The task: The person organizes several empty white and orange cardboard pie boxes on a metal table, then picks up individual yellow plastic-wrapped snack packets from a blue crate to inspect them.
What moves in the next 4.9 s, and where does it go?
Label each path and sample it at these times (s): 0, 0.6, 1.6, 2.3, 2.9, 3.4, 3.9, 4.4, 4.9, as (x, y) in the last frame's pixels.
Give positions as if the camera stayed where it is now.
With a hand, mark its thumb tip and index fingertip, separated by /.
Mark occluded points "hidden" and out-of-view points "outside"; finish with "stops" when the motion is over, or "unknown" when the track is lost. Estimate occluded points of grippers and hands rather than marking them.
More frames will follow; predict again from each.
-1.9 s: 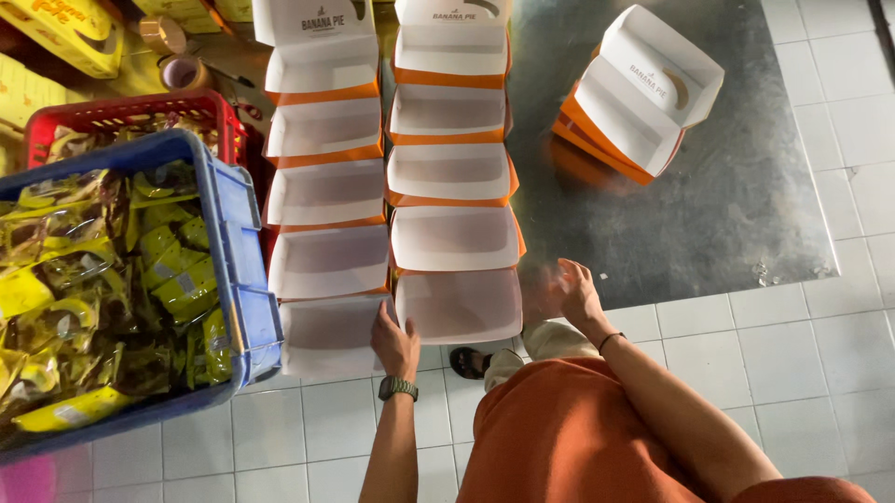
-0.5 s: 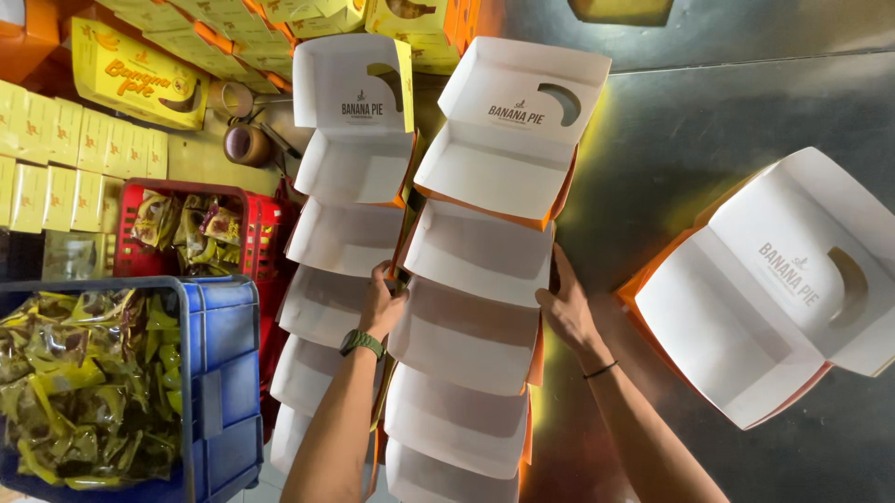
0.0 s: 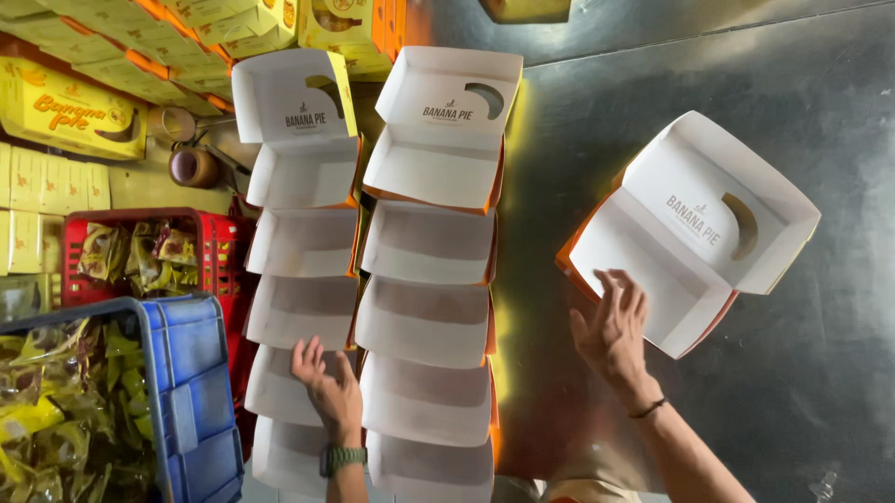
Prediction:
white and orange pie box: hidden (562, 430) (558, 470) (548, 461) stops
white and orange pie box: (685, 240) (583, 353) (579, 348) (567, 355) (572, 345) stops
left hand: (341, 364)/(303, 352) outside outside outside outside outside/(800, 488) (761, 346)/(673, 328) (799, 320)/(678, 306) (688, 308)/(678, 295)
right hand: (577, 320)/(599, 281) (601, 471)/(598, 471) (579, 453)/(579, 448) (587, 480)/(584, 433) outside outside (857, 424)/(836, 416) (787, 220)/(778, 210) outside

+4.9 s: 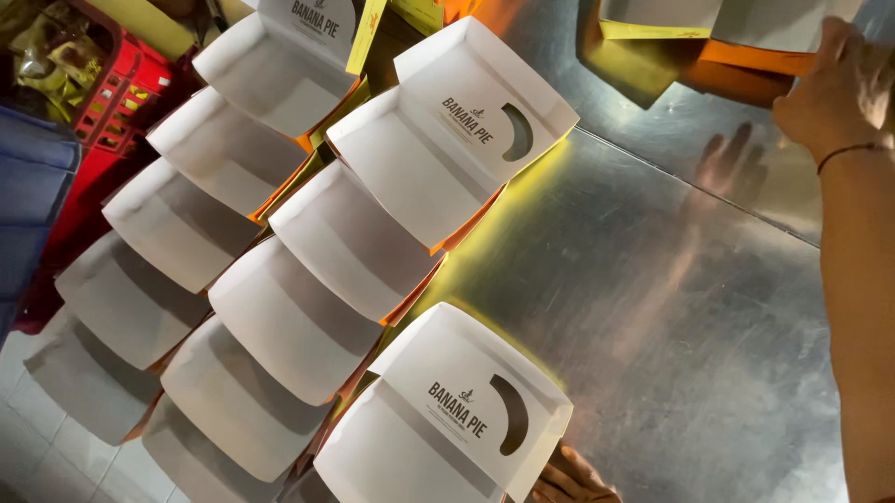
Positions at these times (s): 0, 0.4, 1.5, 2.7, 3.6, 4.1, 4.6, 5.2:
white and orange pie box: (727, 59) (758, 177) outside (431, 473) (463, 398) stops
white and orange pie box: (720, 21) (789, 128) outside (492, 404) (554, 292) (548, 272) (558, 281) (558, 281)
left hand: (562, 470)/(560, 455) outside/(570, 456) outside/(422, 485) (409, 486)/(361, 433) (438, 480)/(397, 432) (427, 465)/(382, 413) outside outside/(581, 475)
right hand: (790, 106)/(829, 29) (709, 238)/(725, 256) outside outside (498, 384)/(500, 376) (553, 422)/(558, 413) outside/(628, 490) (886, 368)/(887, 347)

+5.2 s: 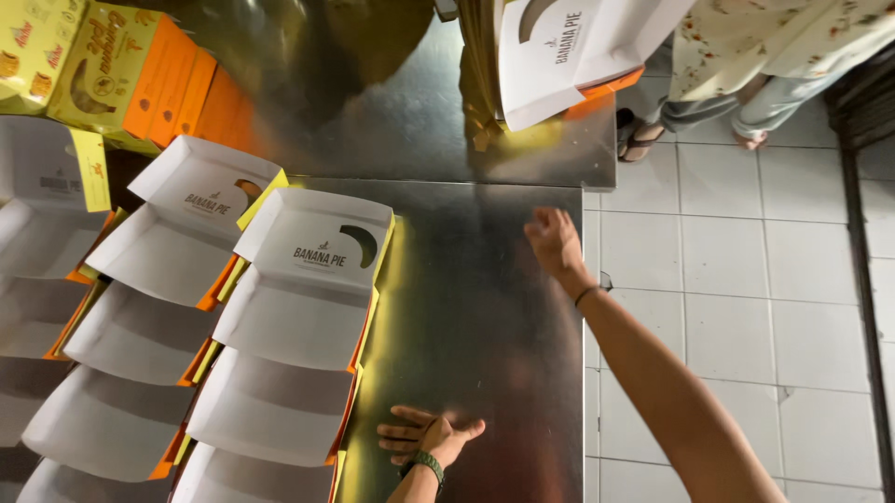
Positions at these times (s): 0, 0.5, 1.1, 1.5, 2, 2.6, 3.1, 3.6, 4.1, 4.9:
white and orange pie box: (585, 53) (586, 49) (485, 107) (467, 232) (446, 233) (437, 238) (342, 247) (412, 400) (432, 468) (340, 191)
white and orange pie box: hidden hidden hidden hidden hidden (479, 292) (372, 315) (449, 476) outside (474, 499)
stack of nested pie boxes: (538, 70) (554, 61) (536, 79) (531, 220) (530, 264) stops
left hand: (486, 426)/(443, 427) (492, 436)/(392, 429) (492, 428)/(395, 422) (489, 428)/(394, 420) (467, 424)/(414, 388) (448, 382)/(449, 387) (307, 371)/(313, 371) outside outside (254, 291)/(265, 290)
right hand: (532, 234)/(537, 221) (570, 129)/(582, 84) (486, 189)/(478, 170) (444, 317)/(459, 272) outside/(515, 470) outside/(510, 487) outside/(511, 469) outside outside outside

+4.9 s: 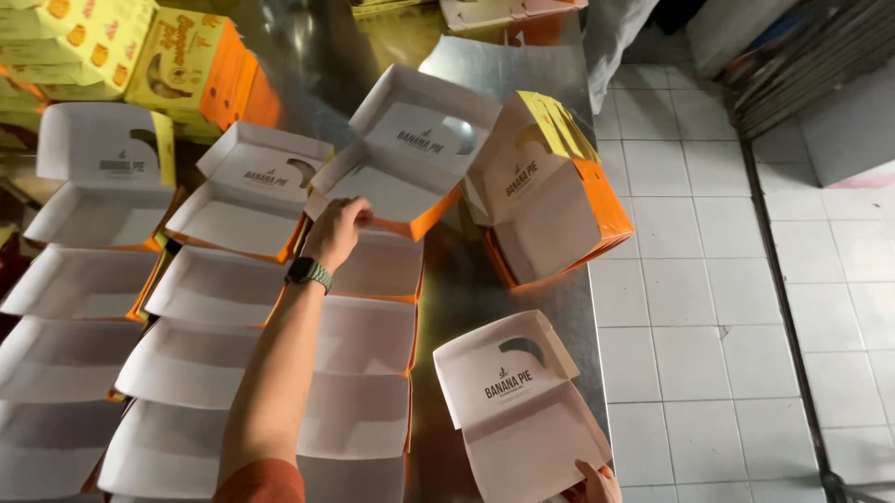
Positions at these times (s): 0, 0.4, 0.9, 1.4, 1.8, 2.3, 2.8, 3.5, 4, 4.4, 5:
white and orange pie box: (406, 156) (367, 182) (376, 171) stops
white and orange pie box: (520, 408) (520, 414) (509, 417) (486, 420) (486, 422) (479, 434) (461, 502) outside stops
white and orange pie box: (534, 196) (534, 196) (534, 196) (534, 196) (539, 187) (532, 202) (474, 383) (474, 434) stops
white and orange pie box: hidden hidden hidden hidden hidden hidden hidden outside (504, 433) stops
left hand: (361, 226)/(372, 223) (356, 229)/(362, 224) (379, 234)/(383, 215) outside/(526, 476) outside outside outside outside outside outside outside
right hand: (576, 465)/(582, 468) (571, 472)/(578, 472) (558, 478)/(573, 487) (560, 394)/(564, 414) (579, 266)/(575, 263) (562, 280)/(565, 279) (493, 483)/(497, 475) outside (476, 431)/(470, 419) (474, 487)/(478, 452) (508, 501)/(515, 485)

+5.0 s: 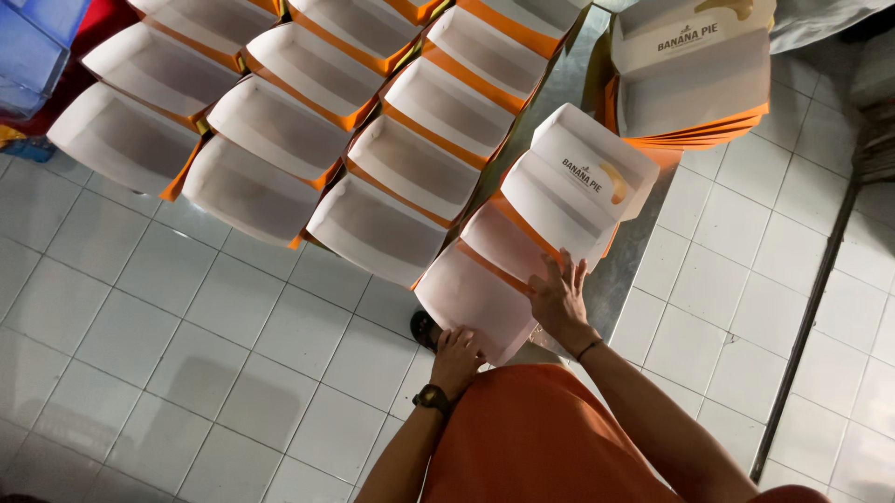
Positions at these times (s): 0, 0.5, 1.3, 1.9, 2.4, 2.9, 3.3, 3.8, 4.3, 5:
white and orange pie box: (573, 189) (570, 171) (619, 157) stops
white and orange pie box: (692, 63) (692, 63) (710, 36) outside (581, 98) (566, 105) (566, 105) (566, 105) (569, 106) (585, 118)
stack of nested pie boxes: (692, 109) (692, 109) (692, 109) (692, 109) (692, 109) (692, 109) (737, 43) outside outside outside
left hand: (494, 362)/(483, 358) (490, 359)/(483, 357) (544, 331)/(524, 314) (550, 325)/(532, 313) (548, 328)/(530, 312) (548, 329)/(532, 313) (545, 332)/(527, 311) (540, 321)/(521, 300) (539, 331)/(519, 313) (541, 326)/(531, 305)
right hand: (522, 297)/(532, 292) (520, 271)/(539, 250) (710, 116)/(707, 102) (772, 25)/(766, 25) (617, 173)/(616, 172) (717, 97)/(718, 81) (705, 99)/(699, 69) (707, 29)/(704, 15) (605, 161)/(598, 130) (590, 174)/(584, 179)

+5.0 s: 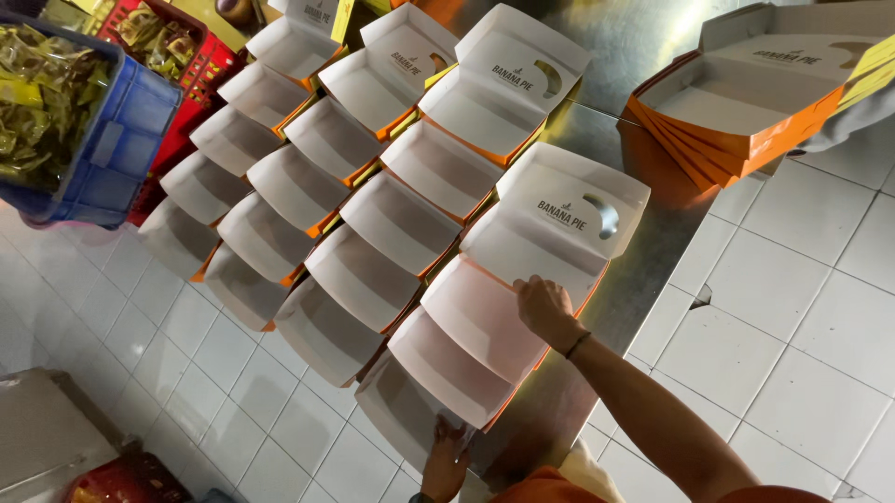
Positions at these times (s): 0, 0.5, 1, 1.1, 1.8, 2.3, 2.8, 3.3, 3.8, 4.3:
white and orange pie box: (552, 231) (519, 257) stops
white and orange pie box: (755, 84) (755, 84) (801, 42) (792, 33) (578, 182) (593, 173) (586, 166) (588, 171) (577, 176) (576, 190)
left hand: (471, 454)/(472, 426) (474, 453)/(470, 423) (475, 454)/(469, 425) (475, 453)/(469, 424) (476, 449)/(470, 422) (474, 450)/(468, 425) (474, 453)/(470, 429) (482, 457)/(472, 430) (486, 457)/(477, 433) (388, 430)/(358, 440)
right hand: (533, 301)/(527, 305) (567, 228)/(577, 228) (808, 118)/(798, 121) (771, 115)/(757, 118) (600, 278)/(598, 277) (597, 274)/(593, 275) (595, 264)/(592, 270) (574, 259)/(549, 232) (562, 250)/(527, 242) (502, 307)/(517, 270)

